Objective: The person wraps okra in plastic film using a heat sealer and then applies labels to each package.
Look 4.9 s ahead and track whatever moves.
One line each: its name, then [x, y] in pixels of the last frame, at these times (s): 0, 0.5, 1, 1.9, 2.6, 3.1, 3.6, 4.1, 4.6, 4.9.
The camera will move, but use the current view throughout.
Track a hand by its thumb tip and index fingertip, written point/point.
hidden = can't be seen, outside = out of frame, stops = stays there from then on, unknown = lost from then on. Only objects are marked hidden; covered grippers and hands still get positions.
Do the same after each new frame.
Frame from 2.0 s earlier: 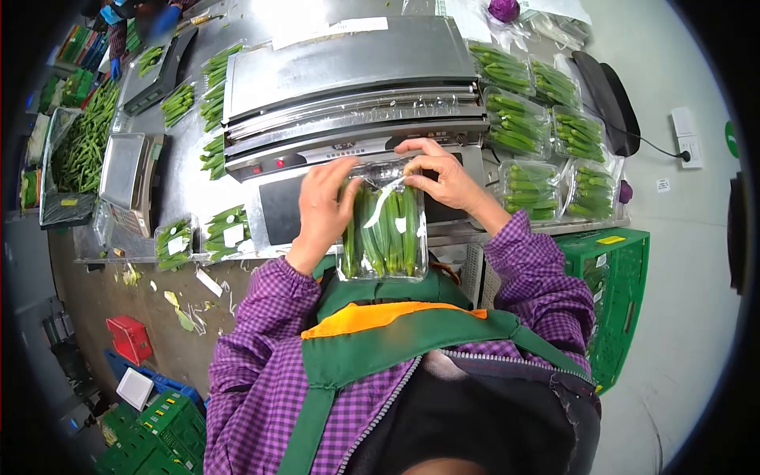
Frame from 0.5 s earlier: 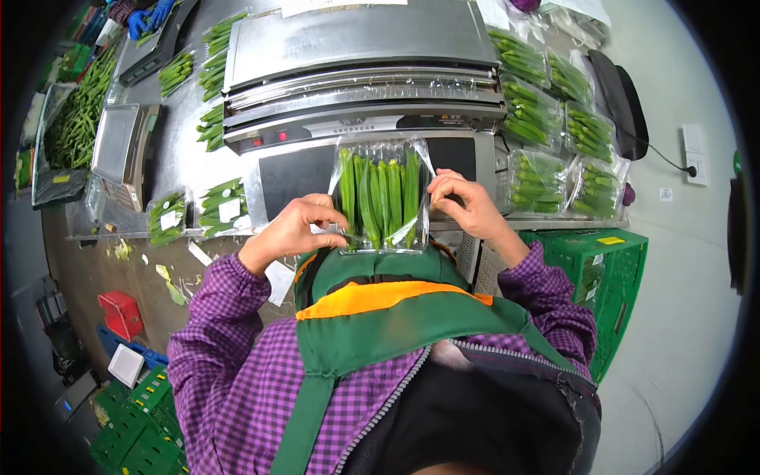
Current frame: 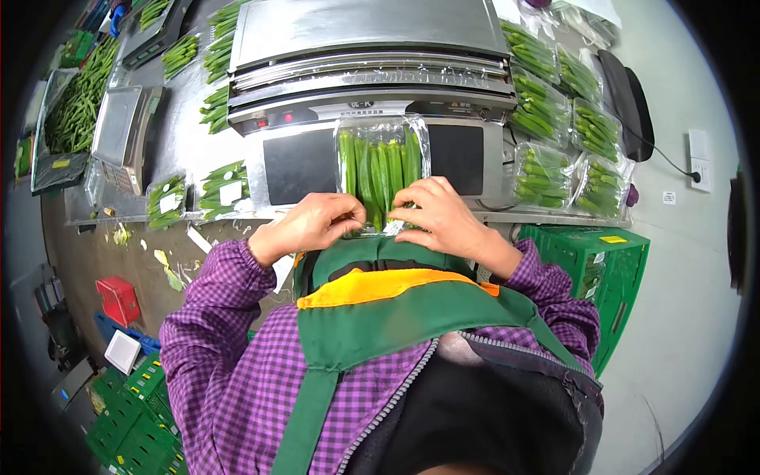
clear tray of okra: [381, 173] [375, 175] [361, 192] [372, 183] [348, 183] [353, 182] [351, 178] [362, 185] stops
torn clear plastic film: [384, 214] [374, 208] [369, 213] [379, 217] [329, 220] [322, 218] [305, 179] [303, 167] [293, 145] [296, 132]
left hand: [355, 230]/[358, 219] [363, 243]/[362, 237] [350, 258]/[345, 252] [335, 257]/[333, 252] [296, 225]/[287, 208] [288, 214]/[290, 212] [277, 202]/[283, 193] [288, 187]/[289, 183] [292, 183]/[282, 143] [292, 151]/[288, 120]
right hand: [405, 236]/[401, 216] [397, 244]/[390, 231] [416, 245]/[415, 239] [433, 213]/[429, 223] [376, 234]/[372, 229] [382, 233]/[373, 225] [398, 220]/[383, 215] [418, 220]/[400, 216] [422, 219]/[402, 213] [422, 217]/[398, 209]

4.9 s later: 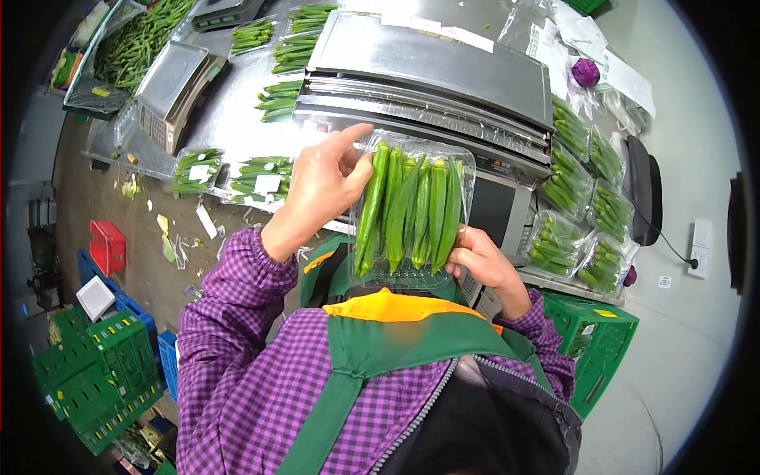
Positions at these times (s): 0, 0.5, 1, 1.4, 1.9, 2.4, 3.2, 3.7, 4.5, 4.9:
clear tray of okra: [410, 211] [410, 214] [394, 224] [407, 215] [425, 202] [449, 220] [456, 225] [457, 231] [384, 141] [415, 194]
torn clear plastic film: [370, 147] [376, 143] [421, 164] [456, 179] [476, 190] [504, 206] [512, 219] [524, 241] [476, 315] hidden
left hand: [362, 163]/[365, 134] [362, 138]/[365, 135] [389, 206]/[407, 201] [316, 163]/[332, 153] [393, 165]/[410, 167] [431, 180]/[444, 178] [437, 187]/[448, 183] [435, 195]/[447, 187] [354, 104]/[362, 110] [421, 152]/[427, 164]
right hand: [453, 254]/[433, 242] [455, 250]/[435, 241] [448, 255]/[427, 248] [456, 256]/[436, 247] [472, 239]/[454, 224] [502, 186]/[496, 170] [519, 197]/[506, 186] [551, 231]/[540, 234] [478, 319]/[476, 316] [490, 181]/[474, 175]

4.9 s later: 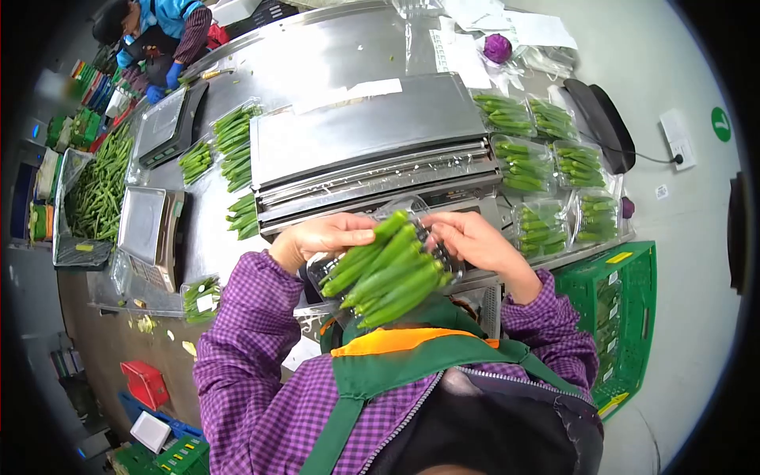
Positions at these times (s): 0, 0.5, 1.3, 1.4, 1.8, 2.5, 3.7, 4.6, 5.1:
clear tray of okra: [382, 268] [364, 137] [367, 122] [367, 122] [367, 122] [374, 132] [405, 305] [411, 309] [189, 308]
left hand: [370, 233]/[384, 234] [307, 142]/[308, 128] [310, 193]/[299, 192] [312, 193]/[300, 180] [265, 186]/[281, 183] [315, 117]/[333, 129] [340, 309]/[348, 317] [344, 329]/[361, 318] [163, 313]/[174, 314]
right hand: [441, 226]/[427, 225] [426, 116]/[415, 120] [451, 163]/[461, 161] [443, 156]/[446, 155] [472, 109]/[455, 109] [418, 97]/[413, 113] [474, 280]/[471, 281] [474, 243]/[411, 257] [287, 284]/[281, 282]

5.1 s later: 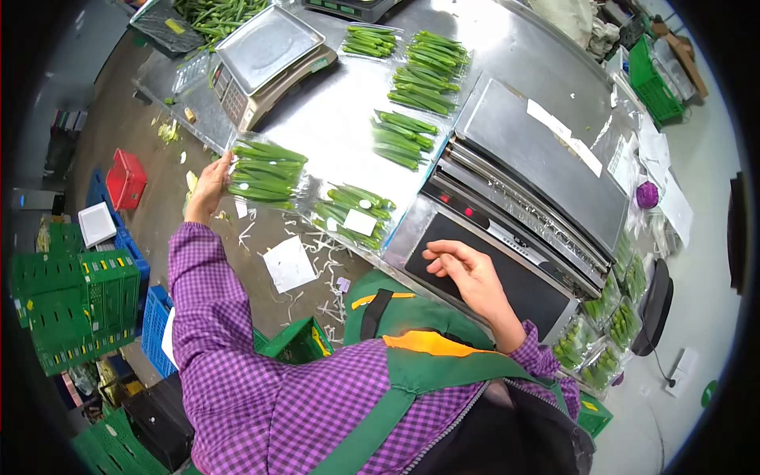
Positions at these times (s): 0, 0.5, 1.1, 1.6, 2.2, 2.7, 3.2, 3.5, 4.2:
clear tray of okra: [403, 139] [403, 139] [355, 137] [495, 140] [573, 182] [573, 182] [573, 182] [570, 186] [487, 301]
left hand: [229, 153]/[238, 161] [344, 125]/[342, 120] [312, 125]/[322, 115] [436, 120]/[442, 108] [520, 166]/[515, 151] [505, 215]/[499, 194] [572, 106]/[565, 109] [577, 140]/[567, 154] [476, 264]/[463, 279]
right hand: [444, 258]/[432, 247] [389, 214]/[384, 207] [371, 158]/[385, 147] [546, 180]/[550, 158] [609, 242]/[610, 241] [609, 272]/[606, 267] [633, 174]/[630, 163] [619, 198]/[603, 200] [542, 314]/[531, 314]

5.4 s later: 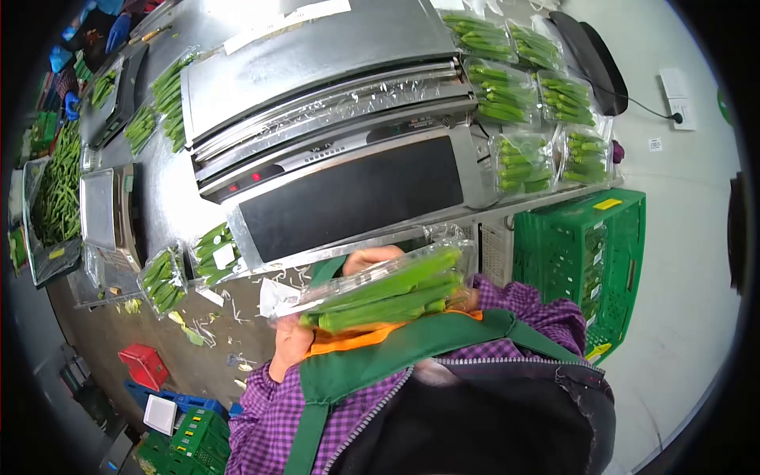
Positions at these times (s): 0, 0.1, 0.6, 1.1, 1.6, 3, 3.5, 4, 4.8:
clear tray of okra: [380, 292] [368, 271] [382, 156] outside hidden outside stops
clear tray of okra: [172, 83] [172, 83] [172, 83] [172, 83] [172, 83] [294, 38] [308, 42] stops
left hand: [301, 315]/[310, 287] [302, 305]/[320, 288] [309, 194]/[338, 183] [326, 171]/[332, 161] [146, 154]/[154, 152] [242, 72]/[241, 61] [263, 79]/[261, 68] [220, 136]/[218, 128] [208, 161]/[234, 145]
right hand: [388, 278]/[355, 269] [363, 213]/[323, 229] [460, 121]/[444, 107] outside outside [352, 20]/[351, 15] [323, 68]/[313, 55] [460, 152]/[461, 145] [448, 43]/[434, 40]

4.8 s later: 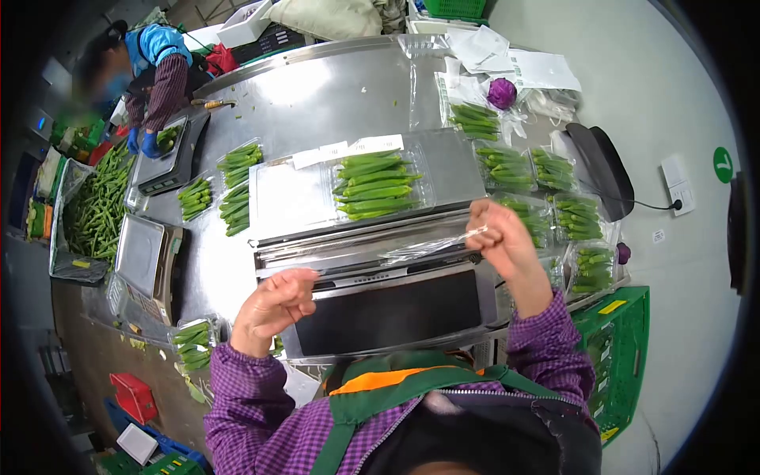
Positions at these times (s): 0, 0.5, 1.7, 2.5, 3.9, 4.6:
clear tray of okra: [375, 184] [375, 179] [402, 352] [417, 383] [525, 129] [361, 142]
left hand: [293, 284]/[312, 272] [331, 154]/[327, 160] [315, 348]/[325, 356] [362, 394]/[372, 377] [270, 280]/[273, 276] [216, 234]/[216, 230]
right hand: [484, 216]/[474, 213] [410, 138]/[412, 129] [483, 310]/[479, 309] [418, 354]/[384, 352] [524, 114]/[521, 110] [227, 192]/[233, 191]

